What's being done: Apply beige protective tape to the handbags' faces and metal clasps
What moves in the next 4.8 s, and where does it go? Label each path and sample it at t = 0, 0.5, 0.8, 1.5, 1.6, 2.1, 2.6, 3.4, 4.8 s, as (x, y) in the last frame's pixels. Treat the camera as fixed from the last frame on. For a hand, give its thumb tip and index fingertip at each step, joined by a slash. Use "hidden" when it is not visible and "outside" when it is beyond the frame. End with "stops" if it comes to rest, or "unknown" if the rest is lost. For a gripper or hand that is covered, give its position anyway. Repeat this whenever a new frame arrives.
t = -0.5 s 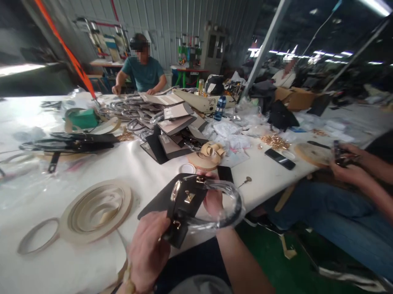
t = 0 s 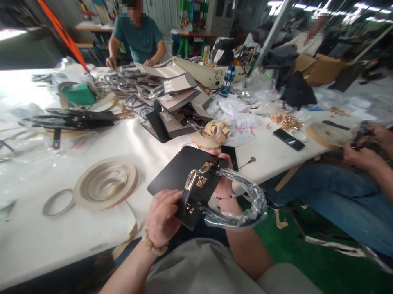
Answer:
black handbag panel with handle: (187, 184) (164, 173) (142, 177) (172, 177) (172, 177) (172, 174) (172, 174) (172, 174) (179, 183)
small white tape roll: (192, 145) (192, 145) (189, 150) (208, 152) (204, 158) (186, 177) (181, 181) hidden (203, 148)
left hand: (180, 205)/(180, 207) (146, 184)/(146, 185) (147, 185)/(156, 185) (193, 183)/(196, 179) (191, 181)/(192, 175) (181, 186)/(182, 181) (177, 184)/(181, 186) (182, 187)/(185, 184) (177, 172)/(183, 169)
right hand: (216, 160)/(206, 162) (202, 160)/(201, 158) (193, 160)/(190, 156) (210, 158)/(211, 155) (207, 165)/(208, 160) (186, 188)/(184, 179) (186, 185)/(182, 184) (187, 185)/(183, 188) (190, 162)/(190, 151)

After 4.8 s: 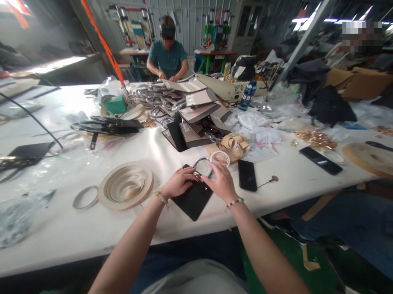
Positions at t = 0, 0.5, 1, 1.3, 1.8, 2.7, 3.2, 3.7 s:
left hand: (191, 183)/(197, 180) (176, 188)/(180, 180) (194, 192)/(197, 183) (192, 191)/(195, 179) (190, 189)/(187, 174) (191, 177)/(186, 177) unknown
right hand: (205, 174)/(206, 162) (203, 172)/(210, 179) (198, 182)/(197, 169) (194, 182)/(191, 171) (194, 180)/(193, 174) (192, 177)/(192, 176) (192, 177)/(189, 175) (191, 178)/(188, 176)

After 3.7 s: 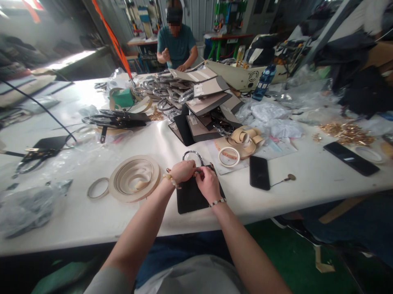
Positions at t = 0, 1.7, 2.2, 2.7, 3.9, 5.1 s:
black handbag panel with handle: (194, 192) hidden (186, 197) (194, 193) (179, 186) (179, 186)
beige protective tape strip: (143, 216) (143, 216) (143, 216) hidden (136, 222) (120, 217)
right hand: (198, 174)/(195, 172) (216, 172)/(216, 173) (217, 172)/(211, 174) (215, 175)/(214, 171) (142, 250)/(138, 232) (132, 215)/(130, 217)

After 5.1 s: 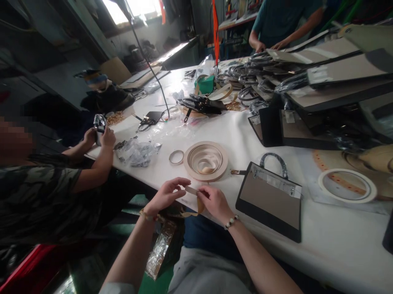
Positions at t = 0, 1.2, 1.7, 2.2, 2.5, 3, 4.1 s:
black handbag panel with handle: (270, 198) (270, 198) (270, 198) (270, 198) (270, 198) (266, 202) (260, 190)
beige protective tape strip: (192, 191) (200, 191) (212, 206) (225, 215) (222, 203) (246, 178) hidden
left hand: (188, 189)/(190, 182) (200, 202)/(198, 187) (214, 217)/(210, 195) (226, 218)/(227, 212) (218, 202)/(222, 202) (246, 180)/(247, 182) (220, 124)/(216, 119)
right hand: (198, 193)/(195, 194) (207, 189)/(199, 189) unknown

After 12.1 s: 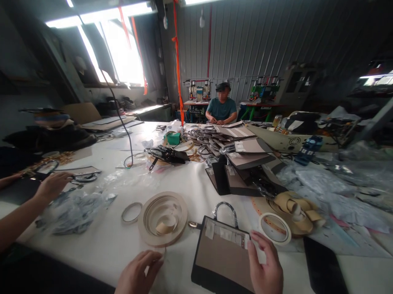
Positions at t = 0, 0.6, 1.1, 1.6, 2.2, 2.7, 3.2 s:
black handbag panel with handle: (222, 257) (204, 248) stops
beige tape roll's loose end: (161, 261) (155, 261) (146, 264) (150, 269) (146, 271) (149, 263) (142, 261)
left hand: (163, 260)/(162, 262) (161, 246)/(164, 251) (159, 242)/(157, 249) (158, 258)/(161, 254) (156, 265)/(159, 254) (159, 264)/(155, 263) (152, 264)/(149, 244)
right hand: (246, 242)/(245, 236) (160, 254)/(157, 245) (158, 250)/(155, 251) (156, 254)/(155, 256) (158, 254)/(156, 256) (155, 249)/(160, 254) (163, 252)/(158, 253)

